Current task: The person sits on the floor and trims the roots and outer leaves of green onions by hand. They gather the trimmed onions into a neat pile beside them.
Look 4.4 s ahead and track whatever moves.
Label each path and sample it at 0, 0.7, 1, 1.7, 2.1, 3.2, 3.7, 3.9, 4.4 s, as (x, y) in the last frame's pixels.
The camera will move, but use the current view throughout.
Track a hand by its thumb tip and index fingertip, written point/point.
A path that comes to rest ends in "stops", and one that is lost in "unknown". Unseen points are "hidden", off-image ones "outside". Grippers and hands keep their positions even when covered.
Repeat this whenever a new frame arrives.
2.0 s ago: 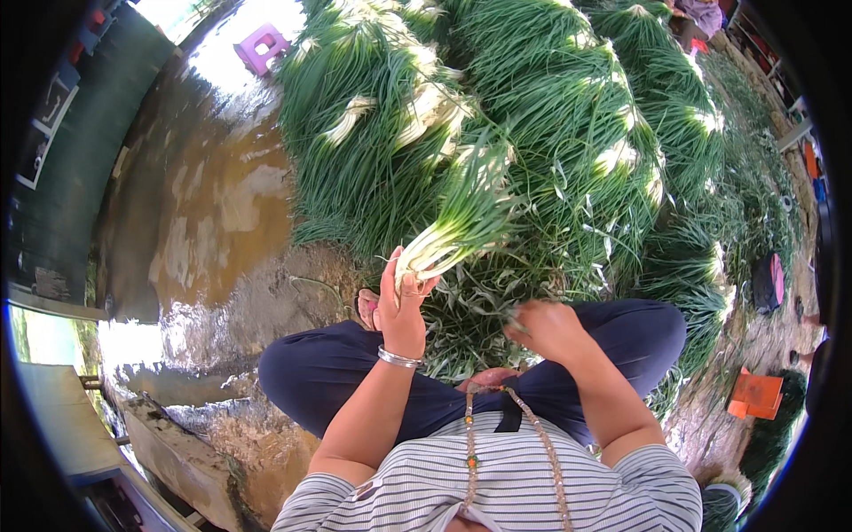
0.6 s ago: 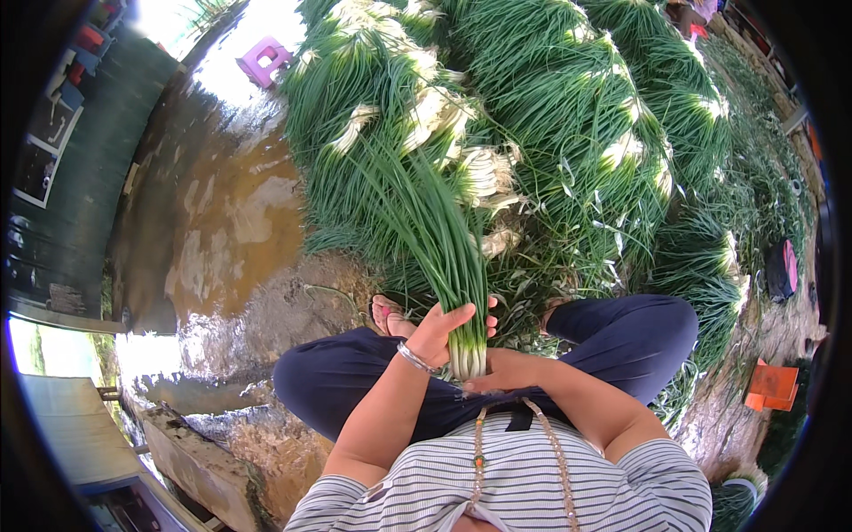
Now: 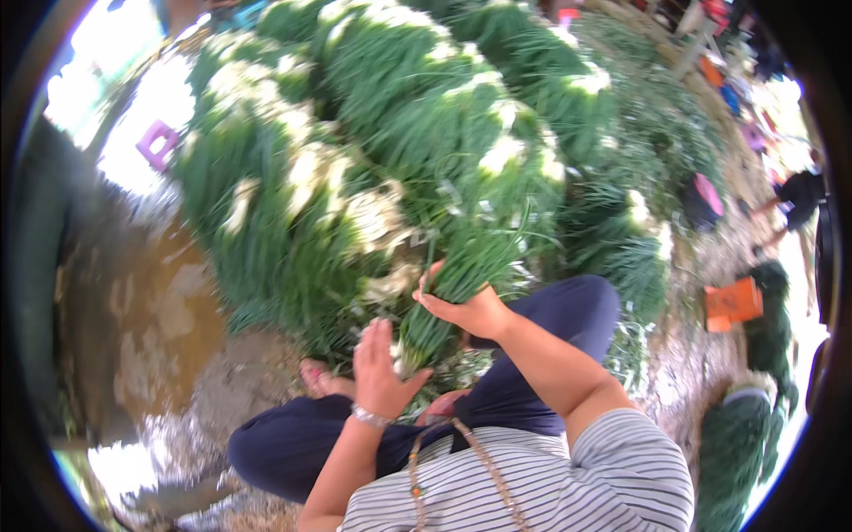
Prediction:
bunch of green onions: (366, 290) (366, 290) (358, 288) (317, 306) (339, 314) (344, 303) (351, 305) (354, 301) (363, 298)
left hand: (420, 369)/(385, 323) (397, 346)/(387, 321) (371, 345)/(363, 327) (369, 335)/(383, 334) (413, 366)/(407, 338) (357, 346)/(368, 330) (373, 350)/(381, 334) (377, 350)/(384, 334) (385, 355)/(389, 335)
right hand: (425, 301)/(424, 283) (477, 235)/(473, 233) (399, 295)/(389, 284) (377, 303)/(381, 314) (438, 342)/(423, 323) (404, 348)/(397, 343) (400, 320)/(382, 308) (405, 325)/(381, 307) (407, 328)/(381, 326)

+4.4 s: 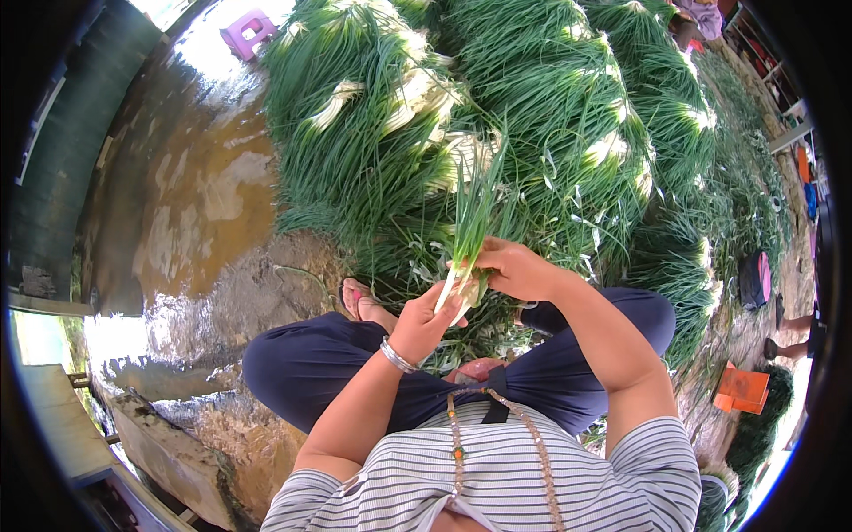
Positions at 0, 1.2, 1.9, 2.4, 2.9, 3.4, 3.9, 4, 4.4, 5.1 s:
bunch of green onions: (471, 233) (479, 246) (465, 238) (526, 233) (487, 242) (494, 231) (471, 240) (464, 233) (467, 227) (477, 239)
left hand: (458, 299)/(465, 281) (444, 283)/(452, 262) (436, 287)/(438, 256) (458, 306)/(469, 307) (438, 288)/(443, 300) (451, 295)/(445, 293) (417, 274)/(424, 277) (408, 271)/(418, 272) (403, 273)/(414, 270) (424, 280)/(421, 278)
right hand: (486, 280)/(462, 269) (470, 297)/(458, 285) (478, 351)/(480, 319) (484, 293)/(468, 281) (486, 265)/(488, 261) (471, 277)/(468, 264) (560, 239)/(538, 230) (646, 250)/(643, 234) (479, 315)/(476, 294) (467, 310)/(470, 304)

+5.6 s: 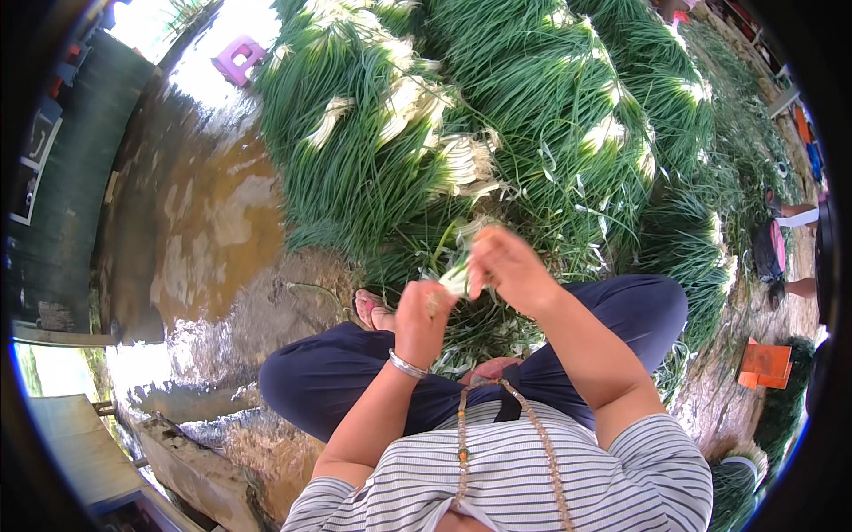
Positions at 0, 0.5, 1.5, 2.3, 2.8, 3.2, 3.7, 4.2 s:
bunch of green onions: (459, 266) (470, 243) (444, 246) (512, 243) (498, 245) (490, 251) (474, 254) (558, 231)
left hand: (451, 298)/(437, 288) (492, 332)/(482, 319) (456, 305)/(464, 298) (473, 330)/(480, 284) (494, 328)/(490, 305) (491, 322)/(483, 301) (479, 318)/(467, 293) (487, 340)/(479, 285)
right hand: (481, 245)/(474, 250) (473, 278)/(459, 286) (493, 235)/(493, 221) (505, 265)/(479, 245) (541, 234)/(530, 215) (510, 223)/(519, 202) (653, 180)/(650, 178) (545, 224)/(546, 205)

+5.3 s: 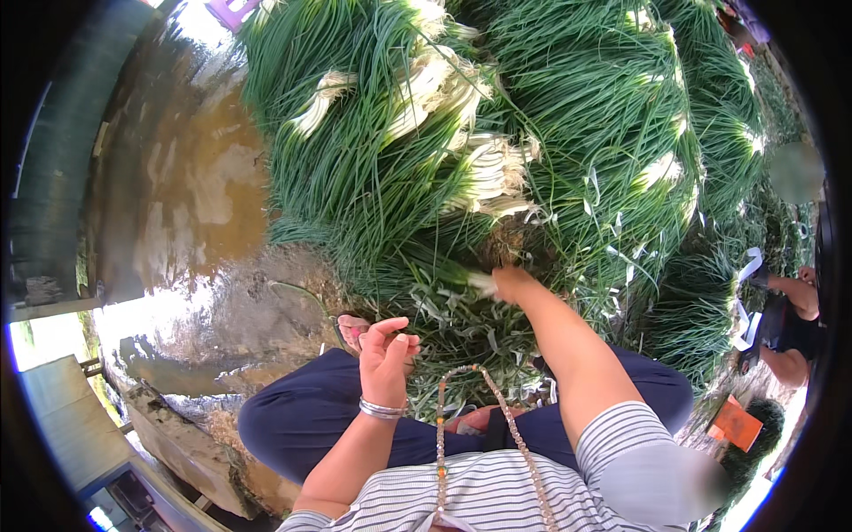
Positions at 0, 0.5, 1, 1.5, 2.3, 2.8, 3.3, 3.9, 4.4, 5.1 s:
bunch of green onions: (446, 270) (497, 287) (476, 320) (472, 328) (486, 330) (494, 326) (508, 330) (491, 332) (510, 385) (474, 338)
left hand: (401, 335)/(402, 321) (446, 347)/(452, 336) (471, 393)/(475, 377) (465, 406)/(469, 373) (473, 406)/(480, 380) (476, 398)/(479, 378) (446, 376)/(467, 356) (454, 380)/(454, 348) (457, 403)/(470, 372) (442, 408)/(434, 376)
right hand: (498, 297)/(495, 276) (563, 315)/(569, 312) (532, 408)/(527, 397) (495, 386)/(499, 385) (508, 372)/(489, 369) (502, 366)/(490, 363) (504, 367)/(503, 360) (480, 409)/(475, 404) (489, 454)/(482, 448) (479, 378)/(476, 367)

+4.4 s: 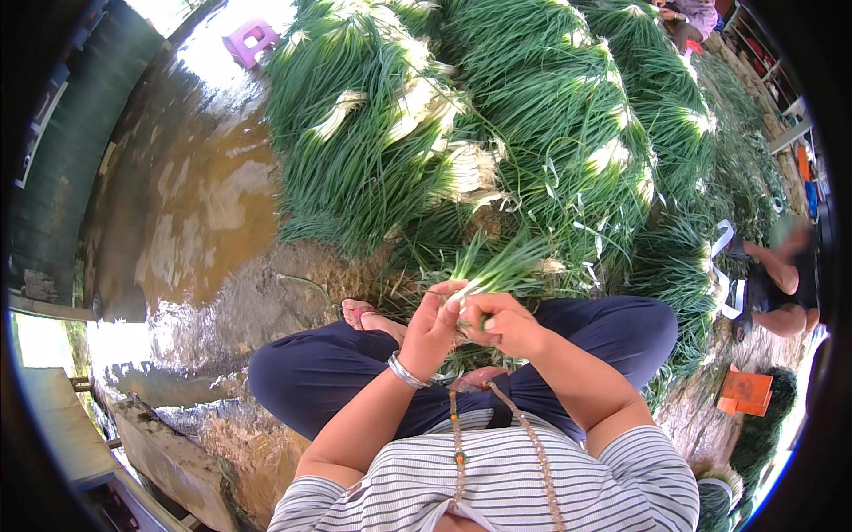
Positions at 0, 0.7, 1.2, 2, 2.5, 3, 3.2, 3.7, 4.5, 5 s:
bunch of green onions: (495, 270) (462, 243) (456, 252) (467, 226) (424, 249) (435, 241) (441, 241) (444, 248) (446, 251) (458, 252)
left hand: (455, 299)/(464, 283) (443, 309)/(434, 278) (449, 306)/(446, 283) (469, 308)/(453, 273) (457, 312)/(463, 280) (465, 307)/(471, 304) (469, 315)/(476, 301) (471, 320)/(475, 294) (473, 319)/(477, 317) (474, 323)/(479, 312)
right hand: (489, 328)/(483, 332) (471, 282)/(468, 282) (475, 328)/(452, 324) (467, 314)/(473, 276) (480, 278)/(481, 251) (575, 224)/(552, 209) (482, 256)/(490, 247) (502, 245)/(510, 249) (549, 227)/(552, 229) (503, 252)/(506, 250)

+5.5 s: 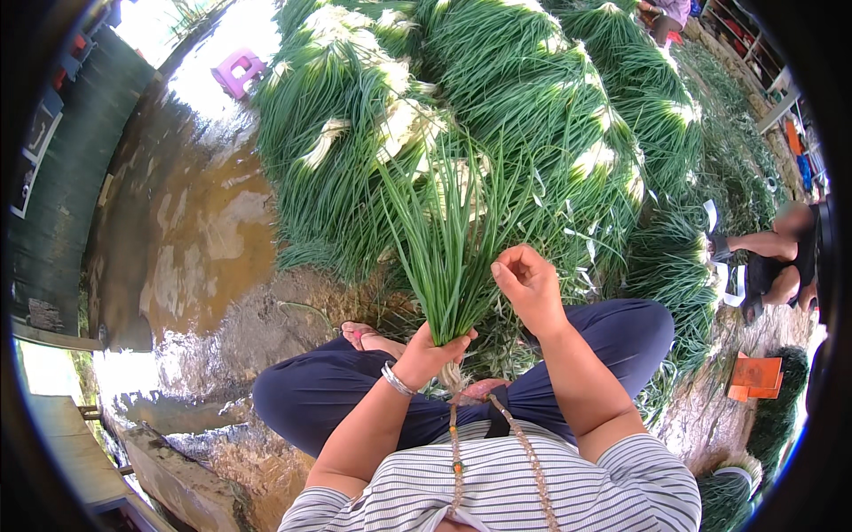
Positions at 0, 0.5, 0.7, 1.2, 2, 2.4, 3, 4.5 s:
bunch of green onions: (447, 273) (447, 271) (455, 271) (484, 275) (488, 274) (496, 272) (451, 265) (657, 194)
left hand: (465, 340)/(470, 327) (464, 340)/(468, 322) (447, 322)/(426, 285) (474, 337)/(454, 301) (457, 321)/(467, 310) (470, 331)/(472, 317) (462, 329)/(448, 303) (471, 355)/(471, 345)
right hand: (492, 268)/(497, 267) (500, 264)/(503, 269) (589, 232)/(588, 227) (477, 295)/(473, 285) (500, 273)/(498, 265) (510, 271)/(508, 263) (546, 268)/(551, 258) (628, 231)/(640, 207)

